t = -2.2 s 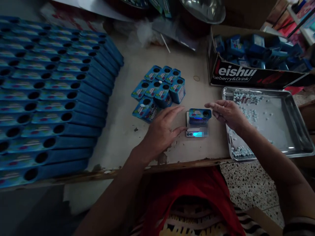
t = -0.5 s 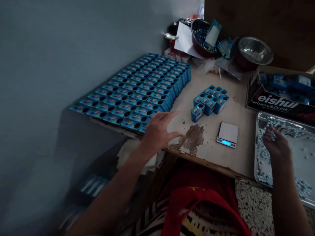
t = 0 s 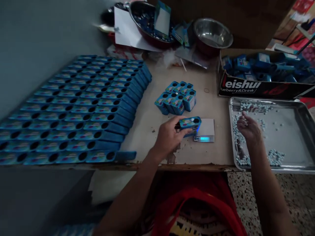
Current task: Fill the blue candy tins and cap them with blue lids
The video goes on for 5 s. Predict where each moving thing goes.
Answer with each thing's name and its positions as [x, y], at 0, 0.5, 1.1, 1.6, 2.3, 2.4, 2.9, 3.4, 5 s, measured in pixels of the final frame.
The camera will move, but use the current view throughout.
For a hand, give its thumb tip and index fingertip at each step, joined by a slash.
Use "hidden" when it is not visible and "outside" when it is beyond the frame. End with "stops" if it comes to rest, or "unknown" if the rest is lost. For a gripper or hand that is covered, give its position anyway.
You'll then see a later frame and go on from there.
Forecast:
blue candy tin: [190, 125] [202, 124] [199, 123] [199, 123] [225, 123] [231, 122] [242, 121] [224, 117] [204, 124]
left hand: [188, 128]/[186, 119] [197, 132]/[195, 116] [176, 133]/[174, 120] [187, 132]/[182, 115] [215, 120]/[223, 118] [220, 118]/[229, 116] [233, 120]/[239, 119] [223, 121]/[217, 114] [177, 140]/[174, 130]
right hand: [241, 114]/[244, 113] [236, 114]/[237, 115] [206, 116]/[211, 115] [207, 114]/[212, 115] [237, 130]/[236, 129] [240, 128]/[238, 127] [249, 124]/[245, 121] [242, 129]/[243, 125] [207, 115]/[211, 120]

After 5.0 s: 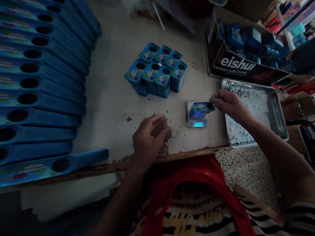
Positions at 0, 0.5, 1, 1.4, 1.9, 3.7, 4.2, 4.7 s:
blue candy tin: [202, 109] [202, 109] [202, 109] [203, 107] [117, 120] [70, 149] stops
left hand: [169, 127]/[163, 116] [174, 126]/[171, 115] [192, 117]/[193, 99] [204, 115]/[209, 96] [132, 121]/[138, 104] [190, 118]/[186, 103] [182, 118]/[182, 104] [181, 119]/[181, 106]
right hand: [208, 99]/[212, 104] [218, 88]/[217, 97] [227, 109]/[226, 106] [220, 90]/[219, 91] [182, 82]/[176, 76] [221, 106]/[219, 105] [217, 102]/[214, 105] [213, 104]/[204, 104]

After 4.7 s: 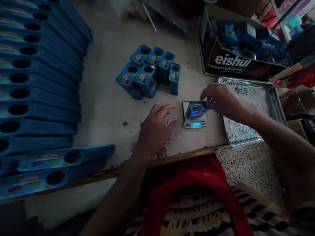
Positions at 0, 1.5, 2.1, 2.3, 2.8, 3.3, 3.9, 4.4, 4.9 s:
left hand: [177, 120]/[176, 107] [172, 123]/[173, 116] [163, 126]/[163, 117] [161, 125]/[163, 117] [165, 127]/[165, 119] [162, 148]/[158, 148] [162, 150]/[164, 151] [173, 132]/[175, 133] [192, 100]/[192, 98]
right hand: [209, 103]/[199, 104] [242, 103]/[244, 108] [218, 72]/[209, 84] [209, 80]/[206, 90] [221, 82]/[217, 83] [227, 119]/[225, 122] [203, 129]/[201, 127] [223, 116]/[225, 115] [219, 102]/[216, 97]

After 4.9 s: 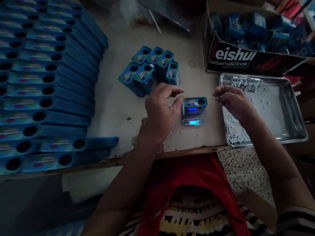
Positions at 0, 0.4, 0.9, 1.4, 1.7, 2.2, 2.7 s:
left hand: [187, 96]/[187, 94] [191, 100]/[190, 98] [198, 101]/[197, 99] [166, 98]/[164, 97] [163, 103]/[160, 101] [172, 104]/[169, 99] [183, 108]/[179, 102]
right hand: [217, 99]/[214, 93] [211, 88]/[213, 94] [212, 92]/[212, 94] [200, 102]/[199, 100] [220, 91]/[224, 93] [235, 126]/[237, 110] [234, 118]/[232, 118]

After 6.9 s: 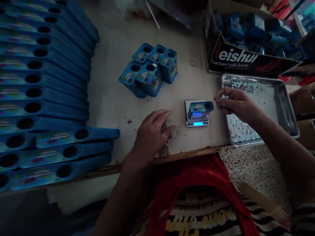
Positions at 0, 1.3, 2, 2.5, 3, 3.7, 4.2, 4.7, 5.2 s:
left hand: [172, 124]/[173, 111] [163, 126]/[164, 114] [174, 129]/[175, 114] [168, 128]/[169, 114] [165, 128]/[167, 117] [167, 131]/[170, 121] [170, 126]/[173, 112] [172, 125]/[174, 110] [170, 126]/[173, 112]
right hand: [212, 100]/[216, 101] [240, 95]/[245, 95] [209, 103]/[211, 105] [209, 103]/[206, 106] [215, 100]/[213, 99] [230, 121]/[228, 120] [240, 109]/[239, 110] [213, 98]/[217, 103] [199, 110]/[203, 105]

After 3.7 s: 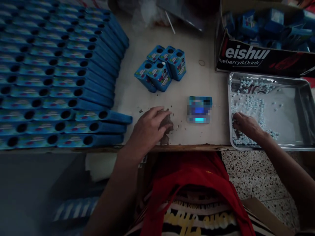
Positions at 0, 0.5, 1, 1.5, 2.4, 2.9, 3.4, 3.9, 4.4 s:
blue candy tin: [201, 104] [201, 104] [201, 104] [200, 104] [201, 104] [188, 100] [107, 102] [115, 109] [114, 108]
blue candy tin: [160, 75] [160, 75] [160, 75] [160, 75] [160, 75] [160, 75] [161, 78] [182, 85] [199, 103]
left hand: [168, 123]/[172, 114] [172, 119]/[176, 106] [174, 119]/[177, 105] [173, 119]/[176, 107] [181, 115]/[185, 100] [186, 101]/[191, 90] [106, 96]/[119, 91] [124, 113]/[132, 111] [128, 114]/[135, 104]
right hand: [235, 122]/[234, 120] [246, 108]/[245, 109] [209, 91]/[215, 98] [197, 105]/[202, 100] [235, 97]/[234, 95] [201, 69]/[203, 71] [168, 72]/[168, 69] [189, 84]/[192, 87] [223, 96]/[222, 100]

